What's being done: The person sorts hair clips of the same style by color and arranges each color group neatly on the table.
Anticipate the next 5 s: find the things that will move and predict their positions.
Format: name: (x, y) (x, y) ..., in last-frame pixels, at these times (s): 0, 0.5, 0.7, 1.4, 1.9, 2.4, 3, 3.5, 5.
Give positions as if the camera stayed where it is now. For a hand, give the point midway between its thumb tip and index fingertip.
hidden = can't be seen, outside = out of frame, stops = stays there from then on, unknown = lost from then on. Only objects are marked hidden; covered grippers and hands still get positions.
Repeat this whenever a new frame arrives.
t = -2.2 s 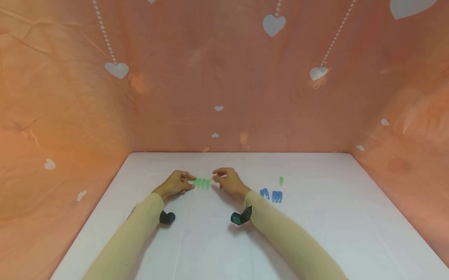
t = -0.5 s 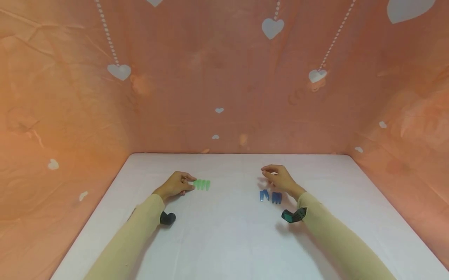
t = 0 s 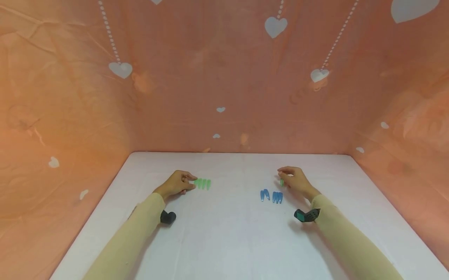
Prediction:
green hair clip: (281, 183) (281, 180) (280, 180) (271, 175) (260, 174) (245, 175) (218, 183) (213, 183) (212, 182)
right hand: (276, 172) (278, 180) (277, 181) (266, 175) (255, 175) (241, 175) (215, 184) (210, 184) (209, 183)

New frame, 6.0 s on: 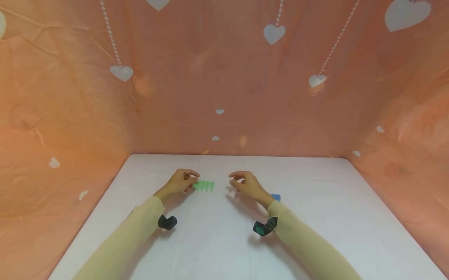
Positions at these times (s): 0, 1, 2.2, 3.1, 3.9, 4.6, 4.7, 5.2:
blue hair clip: (260, 197) (260, 197) (260, 196) (259, 197) (253, 195) (236, 197) (232, 197) (217, 193)
left hand: (195, 178) (234, 192) (259, 197) (258, 199) (251, 196) (233, 198) (230, 198) (214, 194)
right hand: (227, 179) (265, 187) (264, 196) stops

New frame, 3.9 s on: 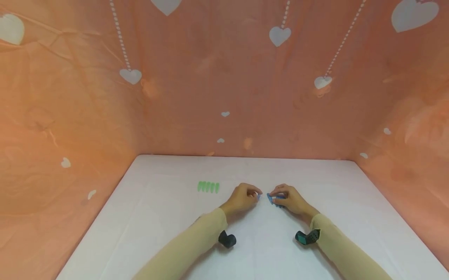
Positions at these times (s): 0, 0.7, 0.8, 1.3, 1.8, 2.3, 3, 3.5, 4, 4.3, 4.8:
blue hair clip: (258, 197) (242, 198) (238, 198) (223, 194) (208, 194) (198, 194) stops
left hand: (257, 197) (238, 199) (235, 199) (220, 195) (205, 195) (195, 197) stops

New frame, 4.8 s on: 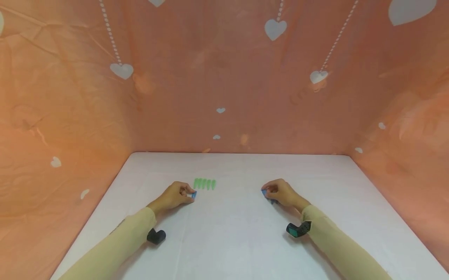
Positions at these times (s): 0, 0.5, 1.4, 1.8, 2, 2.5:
blue hair clip: (265, 193) (256, 189) (230, 192) (215, 195) (207, 195) (200, 194)
right hand: (261, 193) (254, 188) (227, 193) (212, 195) (203, 194) (197, 194)

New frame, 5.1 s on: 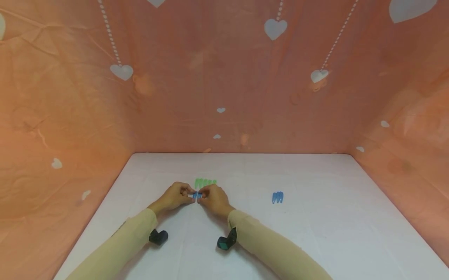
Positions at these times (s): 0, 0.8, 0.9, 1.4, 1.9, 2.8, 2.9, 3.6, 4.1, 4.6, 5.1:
blue hair clip: (282, 197) (282, 197) (282, 197) (282, 197) (282, 197) hidden hidden (282, 196) (280, 194) (280, 189) (272, 188)
right hand: (195, 197) (198, 195) (201, 194) (216, 192) (233, 195) (267, 193) (270, 192) (279, 195) (278, 195) (278, 188) (269, 186)

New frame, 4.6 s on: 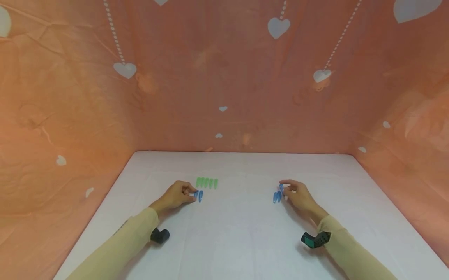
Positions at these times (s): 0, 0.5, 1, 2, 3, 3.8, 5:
blue hair clip: (281, 188) (274, 188) (258, 190) (226, 191) (206, 193) (207, 195) (207, 196)
right hand: (280, 188) (271, 186) (255, 189) (223, 191) (202, 193) stops

